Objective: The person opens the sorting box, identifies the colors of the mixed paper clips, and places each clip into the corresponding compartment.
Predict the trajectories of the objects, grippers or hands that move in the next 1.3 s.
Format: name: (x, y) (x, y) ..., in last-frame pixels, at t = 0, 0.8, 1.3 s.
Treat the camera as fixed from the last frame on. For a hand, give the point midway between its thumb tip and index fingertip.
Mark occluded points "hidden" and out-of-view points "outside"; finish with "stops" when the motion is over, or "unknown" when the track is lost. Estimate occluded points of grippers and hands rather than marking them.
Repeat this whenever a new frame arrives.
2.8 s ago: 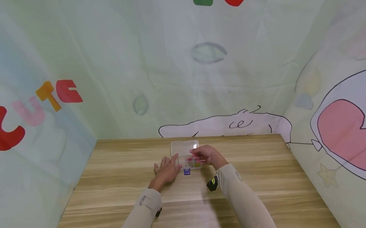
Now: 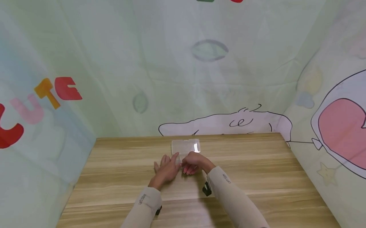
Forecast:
small paper clip: hidden (189, 158) (191, 151)
right hand: (176, 165) (181, 157) (184, 149)

